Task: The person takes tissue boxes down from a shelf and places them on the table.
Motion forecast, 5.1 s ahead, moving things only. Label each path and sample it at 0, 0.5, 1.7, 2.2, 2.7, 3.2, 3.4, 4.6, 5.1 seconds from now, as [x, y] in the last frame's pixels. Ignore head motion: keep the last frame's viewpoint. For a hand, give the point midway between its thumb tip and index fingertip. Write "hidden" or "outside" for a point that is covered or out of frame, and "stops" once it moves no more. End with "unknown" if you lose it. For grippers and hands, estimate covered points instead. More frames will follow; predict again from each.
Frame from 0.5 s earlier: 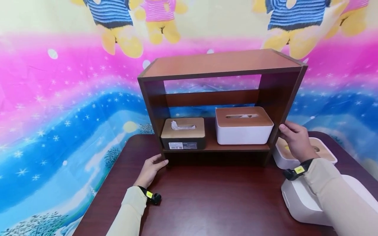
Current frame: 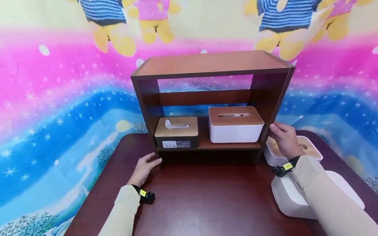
left hand: [160, 156] [149, 143] [179, 140] [189, 141] [194, 142] [203, 142] [207, 142] [222, 137] [224, 134]

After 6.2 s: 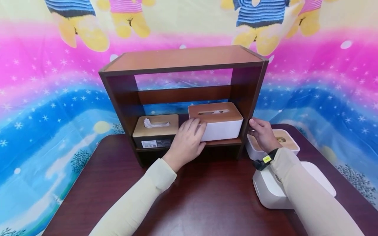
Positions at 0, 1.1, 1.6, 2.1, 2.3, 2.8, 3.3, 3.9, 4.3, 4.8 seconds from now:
white tissue box with wooden lid: [215, 121] [213, 124] [213, 127] [213, 128] [214, 128] [214, 129] [214, 130] [212, 129] [213, 130] [212, 133]
left hand: [208, 134] [202, 133] [202, 138] [202, 139] [202, 139] [203, 139] [202, 140] [201, 140] [202, 141] [200, 144]

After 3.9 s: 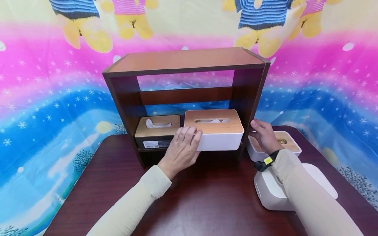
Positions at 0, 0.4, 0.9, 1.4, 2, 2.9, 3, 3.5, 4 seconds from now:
white tissue box with wooden lid: [213, 130] [214, 131] [214, 134] [213, 136] [214, 138] [216, 144] [216, 145] [216, 149] [215, 152]
left hand: [203, 141] [203, 141] [202, 145] [201, 147] [201, 151] [201, 157] [201, 158] [201, 163] [201, 167]

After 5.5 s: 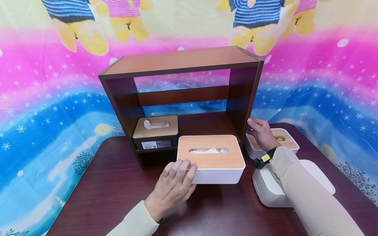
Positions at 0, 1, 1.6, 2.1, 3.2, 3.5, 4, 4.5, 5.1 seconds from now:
white tissue box with wooden lid: [210, 159] [210, 166] [212, 169] [214, 174] [215, 180] [216, 181] [217, 182] stops
left hand: [196, 174] [196, 179] [197, 183] [199, 186] [201, 191] [201, 191] [203, 193] [204, 196] [207, 198]

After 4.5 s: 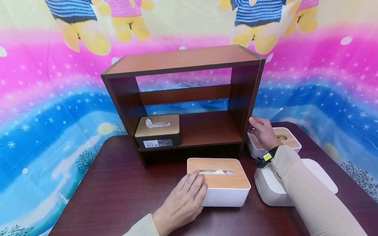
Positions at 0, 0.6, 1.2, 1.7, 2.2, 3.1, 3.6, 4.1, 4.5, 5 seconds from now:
left hand: [205, 194] [209, 197] [208, 196] [208, 197] [209, 198] [211, 201] [213, 201] [213, 200] [215, 204] [212, 206]

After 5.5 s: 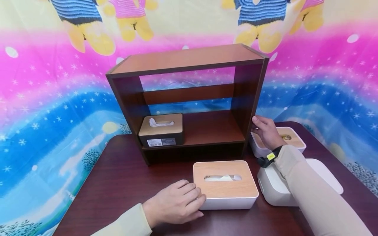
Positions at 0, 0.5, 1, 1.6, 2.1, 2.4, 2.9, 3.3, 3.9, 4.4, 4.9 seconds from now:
left hand: [205, 205] [192, 193] [185, 183] [176, 168] [169, 158] [167, 153] [164, 149] [164, 148] [163, 144] [163, 143] [161, 140]

